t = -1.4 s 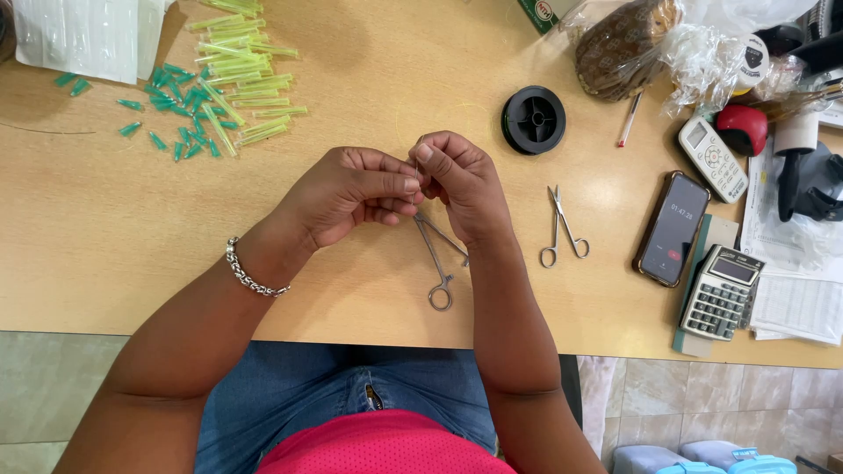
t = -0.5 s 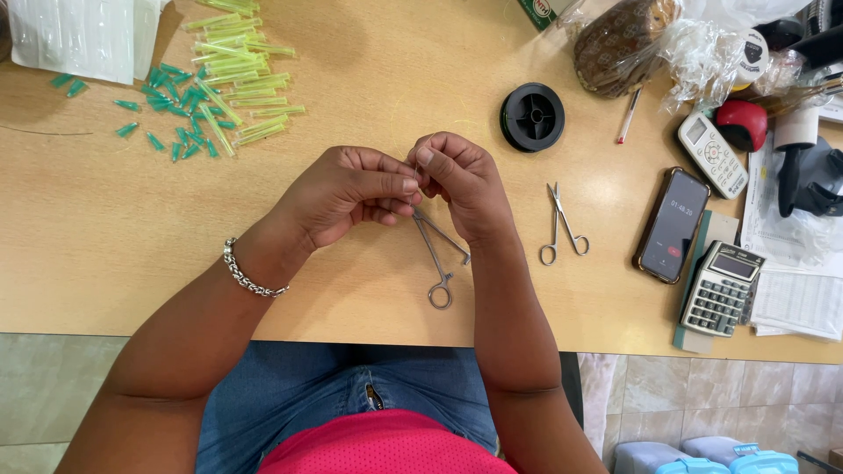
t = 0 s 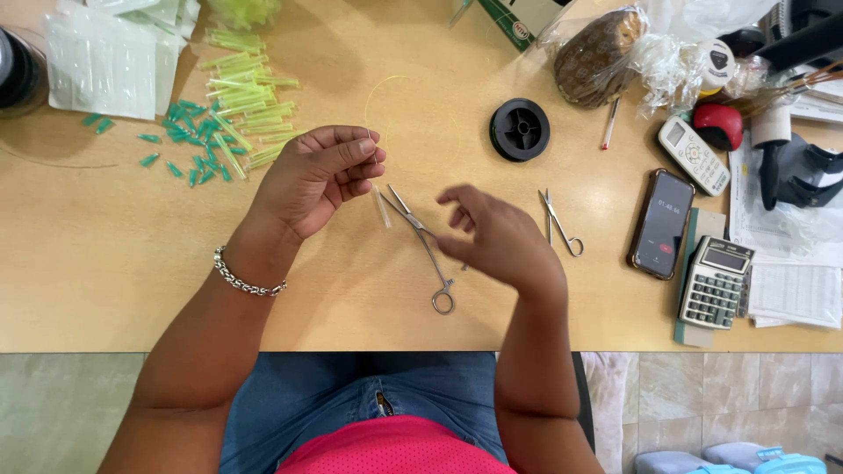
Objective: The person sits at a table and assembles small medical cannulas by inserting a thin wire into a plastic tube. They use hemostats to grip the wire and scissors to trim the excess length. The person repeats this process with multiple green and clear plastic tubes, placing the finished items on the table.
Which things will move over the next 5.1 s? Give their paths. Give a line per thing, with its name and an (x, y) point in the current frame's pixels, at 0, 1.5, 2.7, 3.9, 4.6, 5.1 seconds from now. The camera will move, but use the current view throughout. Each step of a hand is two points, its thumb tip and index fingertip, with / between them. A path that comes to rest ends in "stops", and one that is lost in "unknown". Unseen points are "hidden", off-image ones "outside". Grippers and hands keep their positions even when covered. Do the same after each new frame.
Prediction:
steel hemostat: (427, 240) (384, 165) (387, 169) (388, 170) (378, 184) (394, 173)
thin needle with yellow thread: (369, 129) (364, 123) (370, 132) (373, 136) (344, 109) (380, 142)
left hand: (370, 144)/(374, 139) (364, 131)/(358, 124) (366, 145)/(365, 139) (368, 147)/(368, 141) (342, 115)/(346, 113) (375, 145)/(379, 146)
right hand: (439, 243)/(443, 202) (456, 223)/(372, 229) (461, 239)/(390, 243) (407, 250)/(404, 262) (452, 258)/(368, 268) (478, 232)/(386, 260)

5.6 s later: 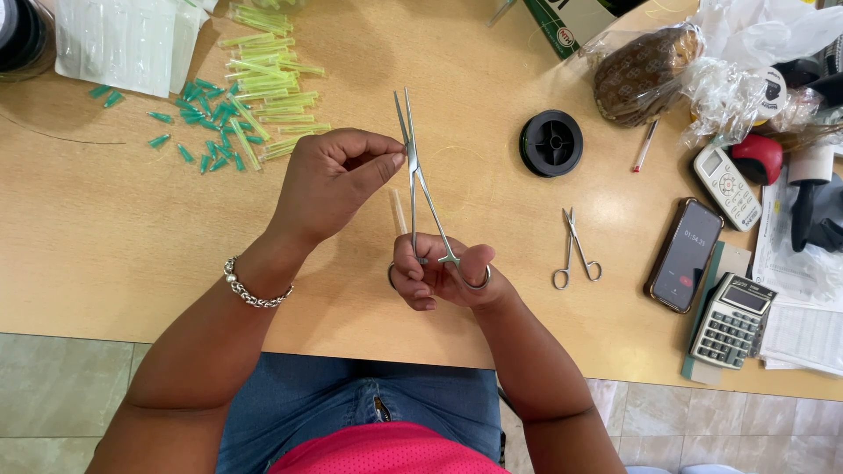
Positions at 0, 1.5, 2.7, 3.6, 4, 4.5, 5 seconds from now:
steel hemostat: (419, 187) (420, 189) (471, 303) (453, 279) stops
thin needle with yellow thread: (404, 149) (405, 153) (365, 112) (422, 175) (428, 183) (422, 191) (417, 185)
left hand: (398, 160)/(402, 159) (398, 161)/(404, 151) (362, 121)/(366, 97) (410, 187)/(416, 176) (420, 197)/(424, 188) (416, 211)/(425, 200) (417, 193)/(426, 179)
right hand: (500, 251)/(412, 274) (485, 249)/(425, 277) (500, 328)/(508, 298) (431, 167)/(431, 155) (444, 166)/(438, 173) (432, 177)/(424, 182) (432, 183)/(421, 187)

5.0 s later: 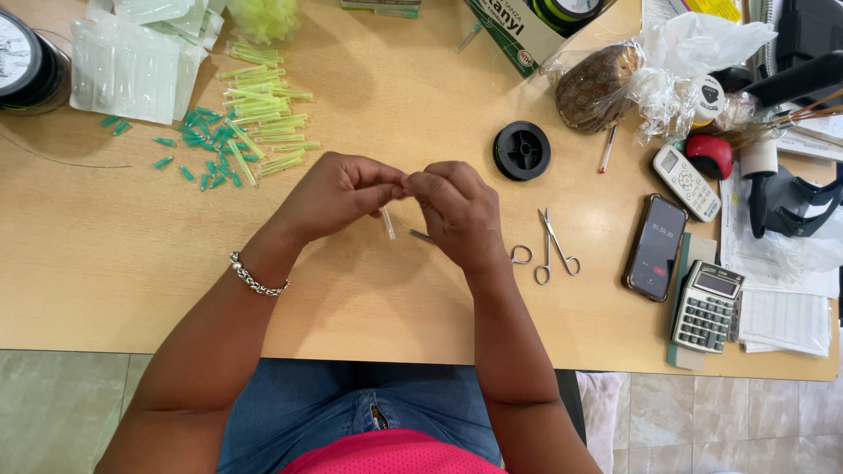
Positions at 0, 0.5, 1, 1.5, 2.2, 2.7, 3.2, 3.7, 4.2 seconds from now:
thin needle with yellow thread: (403, 186) (404, 178) (405, 178) (396, 165) (415, 176) (412, 179) (409, 171) (407, 172) (396, 185)
left hand: (403, 194)/(411, 181) (398, 177)/(406, 163) (400, 179)/(409, 162) (387, 159)/(392, 131) (407, 186)/(421, 169) (408, 188)/(415, 180) (410, 180)/(414, 173) (409, 179)/(411, 174) (401, 172)/(403, 167)
right hand: (416, 182)/(406, 186) (412, 185)/(406, 188) (413, 186)/(406, 190) (409, 192)/(404, 194) (424, 179)/(419, 181) (426, 171)/(432, 172) (426, 174)/(418, 182) (426, 179)/(417, 186) (409, 190)/(403, 193)

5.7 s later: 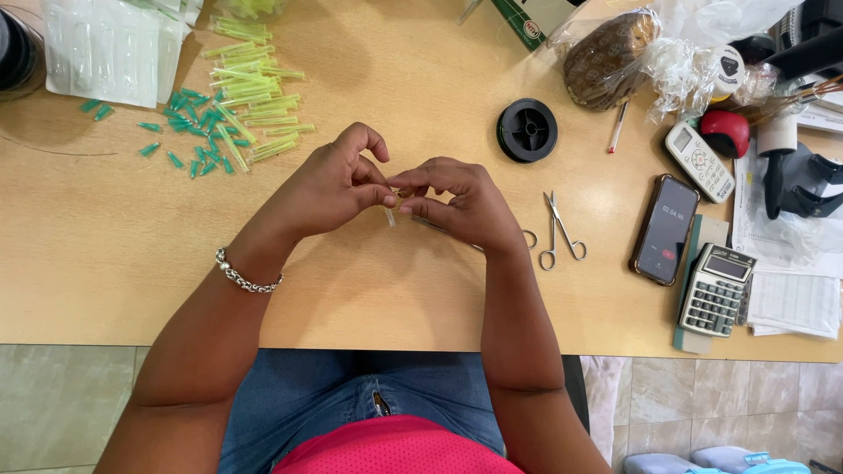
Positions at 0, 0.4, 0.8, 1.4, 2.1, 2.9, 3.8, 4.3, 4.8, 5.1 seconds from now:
thin needle with yellow thread: (395, 195) (397, 193) (409, 173) (409, 166) (408, 171) (397, 167) stops
left hand: (389, 200)/(386, 164) (389, 197)/(389, 160) (405, 188)/(408, 155) (404, 176)/(406, 168) (404, 177)/(404, 179) (402, 178)/(403, 169) (395, 174)/(398, 171) (393, 176)/(393, 170) stops
right hand: (397, 209)/(393, 184) (397, 191)/(395, 185) (417, 164)/(419, 167) (420, 160)/(420, 166) (396, 190)/(397, 140) (398, 171)/(395, 161) (406, 166)/(406, 159) (408, 167)/(406, 167) (381, 195)/(394, 144) (389, 184)/(390, 155)

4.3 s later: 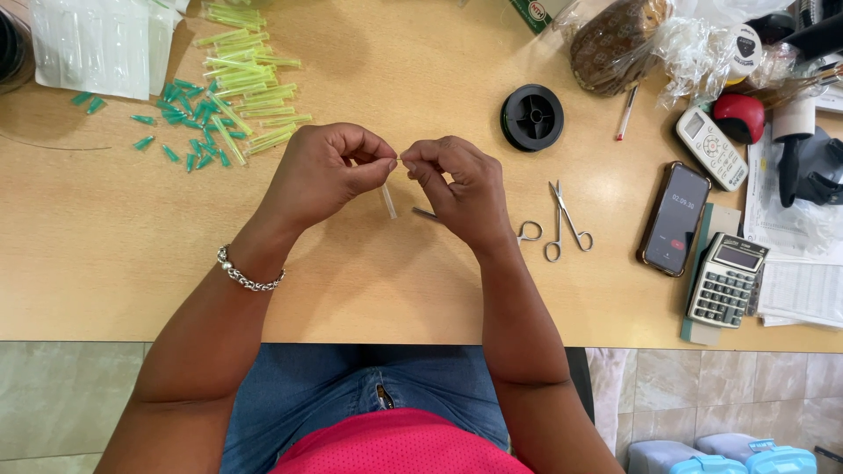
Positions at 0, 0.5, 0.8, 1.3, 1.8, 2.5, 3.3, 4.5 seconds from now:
thin needle with yellow thread: (398, 159) (402, 158) (398, 161) (389, 157) (431, 147) (413, 156) (404, 152) (401, 159)
clear plastic needle cap: (389, 200) (389, 200) (389, 200) (389, 200) (392, 201) (397, 156) (395, 152) (393, 159)
left hand: (393, 168)/(393, 161) (394, 164)/(393, 164) (397, 163)/(389, 163) (394, 167)/(391, 163) (390, 211)/(395, 186) (394, 159)/(397, 153) (394, 153)/(395, 148) (395, 165)/(397, 160)
right hand: (409, 158)/(406, 159) (381, 187)/(394, 134) (390, 176)/(390, 146) (401, 163)/(393, 157) (438, 145)/(432, 146) (428, 150)/(422, 153) (415, 151)/(410, 148) (402, 174)/(406, 146)

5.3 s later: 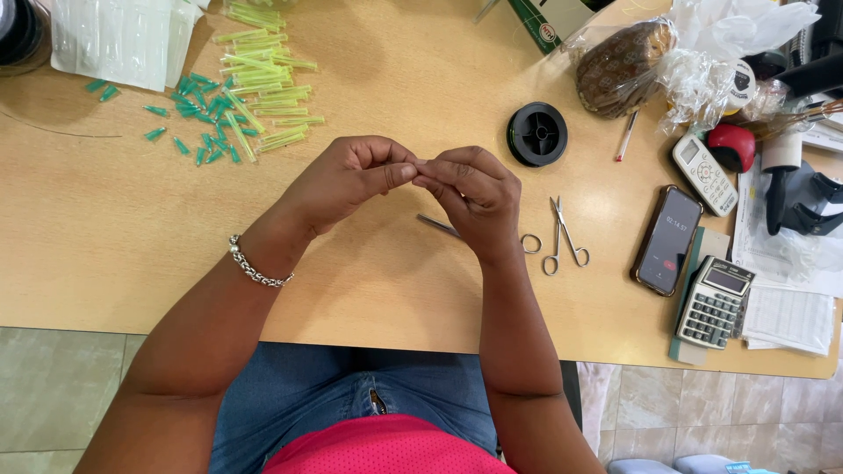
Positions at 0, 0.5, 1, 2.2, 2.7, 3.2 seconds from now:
thin needle with yellow thread: (419, 167) (418, 162) (405, 154) (334, 107) (319, 106) hidden
clear plastic needle cap: (416, 167) (414, 164) (401, 155) (330, 112) (317, 111) hidden
capped needle with green hub: (486, 11) (486, 11) (486, 11) outside (375, 100) (408, 108)
left hand: (417, 174)/(420, 175) (405, 164)/(425, 169) (396, 149)/(416, 150) (358, 96)/(348, 84) (342, 82)/(334, 82) (382, 123)/(378, 109)
right hand: (418, 175)/(420, 167) (420, 162)/(435, 150) (412, 162)/(413, 153) (475, 34)/(470, 11) (392, 108)/(390, 104) (500, 148)/(563, 87)

